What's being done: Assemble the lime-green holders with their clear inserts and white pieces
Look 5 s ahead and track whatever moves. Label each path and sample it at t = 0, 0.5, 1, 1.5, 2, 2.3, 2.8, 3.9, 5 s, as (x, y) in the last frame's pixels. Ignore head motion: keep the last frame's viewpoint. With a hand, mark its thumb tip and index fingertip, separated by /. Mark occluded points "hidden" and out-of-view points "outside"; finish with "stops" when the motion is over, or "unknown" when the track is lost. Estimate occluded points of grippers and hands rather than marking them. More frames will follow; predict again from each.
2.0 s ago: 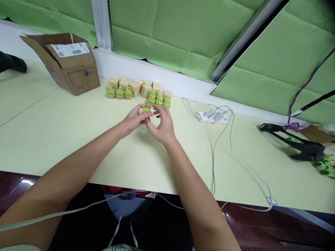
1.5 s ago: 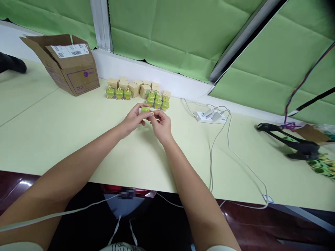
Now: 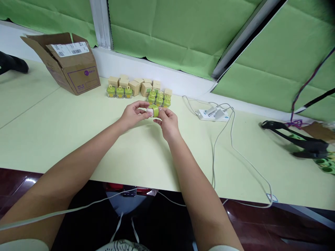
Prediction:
lime-green holder with ring top: (154, 112) (153, 112) (156, 111) (150, 114) (152, 114) (153, 114) (152, 115) (162, 113) (162, 106)
clear plastic cup insert: hidden hidden (139, 114) (145, 118) (145, 117) (146, 117) (145, 116) (161, 117) (161, 110)
left hand: (153, 115)/(149, 106) (154, 114)/(149, 107) (142, 121)/(141, 105) (151, 125)/(151, 116) (151, 124)/(150, 111) (151, 124)/(150, 111) (151, 123)/(151, 110) (147, 125)/(147, 121) (144, 121)/(144, 122)
right hand: (157, 106)/(156, 110) (156, 106)/(155, 111) (160, 106)/(159, 111) (155, 110)/(153, 113) (156, 110)/(154, 113) (157, 110)/(155, 113) (155, 112)/(153, 114) (159, 118)/(160, 113) (138, 94)/(136, 93)

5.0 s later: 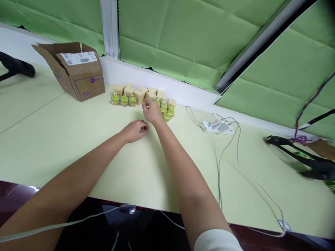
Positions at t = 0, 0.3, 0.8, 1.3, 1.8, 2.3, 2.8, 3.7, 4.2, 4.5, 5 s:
lime-green holder with ring top: (132, 100) (132, 100) (148, 122) (150, 130) (155, 127) (155, 128) (159, 127) (165, 128) (167, 126) stops
clear plastic cup insert: (132, 104) (132, 104) (147, 127) (147, 133) (151, 129) (151, 128) (155, 128) (160, 127) (162, 125) stops
left hand: (147, 131)/(147, 132) (144, 131)/(145, 132) (149, 131)/(149, 116) (151, 135)/(152, 127) (164, 139)/(157, 142) (168, 154)/(156, 152) (172, 145)/(160, 152) (166, 146)/(170, 140) (171, 148)/(172, 142) (172, 148)/(175, 148) (168, 142)/(169, 137)
right hand: (143, 104)/(140, 102) (134, 98)/(132, 97) (154, 117)/(155, 119) (154, 125)/(155, 128) (159, 124)/(161, 128) (158, 123)/(160, 127) (163, 122)/(164, 126) (169, 121)/(170, 128) (171, 119)/(171, 126) stops

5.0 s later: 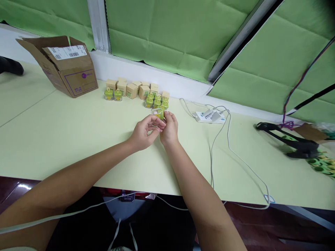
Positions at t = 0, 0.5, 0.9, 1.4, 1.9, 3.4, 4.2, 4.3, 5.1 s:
left hand: (161, 131)/(161, 125) (162, 137)/(166, 134) (157, 128)/(162, 122) (161, 137)/(168, 135) (161, 129)/(165, 127) (160, 125)/(160, 124) (160, 127)/(163, 123) (161, 129)/(165, 126) (161, 129)/(162, 125)
right hand: (164, 110)/(166, 116) (164, 108)/(166, 116) (163, 110)/(164, 116) (163, 109)/(165, 116) (165, 107)/(166, 116) (164, 109)/(165, 114) (162, 112)/(163, 116) (162, 112)/(164, 117) (159, 114)/(161, 119)

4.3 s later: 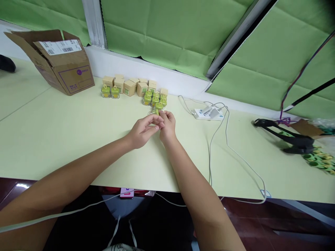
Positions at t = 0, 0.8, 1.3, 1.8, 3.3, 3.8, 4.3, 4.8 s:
lime-green holder with ring top: (158, 112) hidden hidden (150, 121) (146, 124) (145, 124) (145, 124) (142, 123)
clear plastic cup insert: (152, 113) hidden hidden hidden (141, 126) (140, 127) (140, 126) (138, 124)
left hand: (159, 127)/(163, 123) (159, 127)/(160, 122) (158, 126)/(158, 123) (147, 121)/(149, 113) (150, 129)/(150, 126) (150, 129)/(149, 126) (150, 129)/(149, 125) (146, 130)/(146, 124)
right hand: (160, 109)/(162, 114) (157, 111)/(159, 116) (157, 114)/(158, 117) (149, 118)/(150, 119) (120, 188)/(117, 191) unknown

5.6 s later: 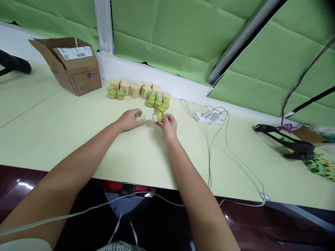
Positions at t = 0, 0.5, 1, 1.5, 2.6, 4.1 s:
clear plastic cup insert: (140, 117) (134, 112) (134, 112) (134, 112) (134, 112) hidden
small white piece: (155, 119) (150, 117) (149, 119) (148, 119) (150, 119) (148, 122)
left hand: (144, 123)/(142, 114) (154, 119)/(151, 114) (150, 122)/(155, 115) (150, 121)/(154, 118) (152, 123)/(154, 118) (148, 122)/(148, 123)
right hand: (162, 112)/(161, 115) (155, 116)/(157, 116) (151, 115)/(151, 113) (150, 115)/(149, 115) (152, 116)/(151, 114) (161, 111)/(161, 116)

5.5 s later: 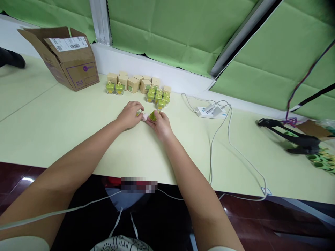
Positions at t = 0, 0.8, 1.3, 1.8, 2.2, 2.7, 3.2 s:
lime-green holder with ring top: (153, 116) (152, 113) (150, 108) (151, 109) (150, 108) (154, 109) (150, 109)
left hand: (141, 114)/(144, 112) (152, 119)/(157, 106) (153, 115)/(156, 103) (154, 116)/(155, 104) (154, 116)/(152, 104) (152, 113)/(155, 109) (149, 113)/(150, 112)

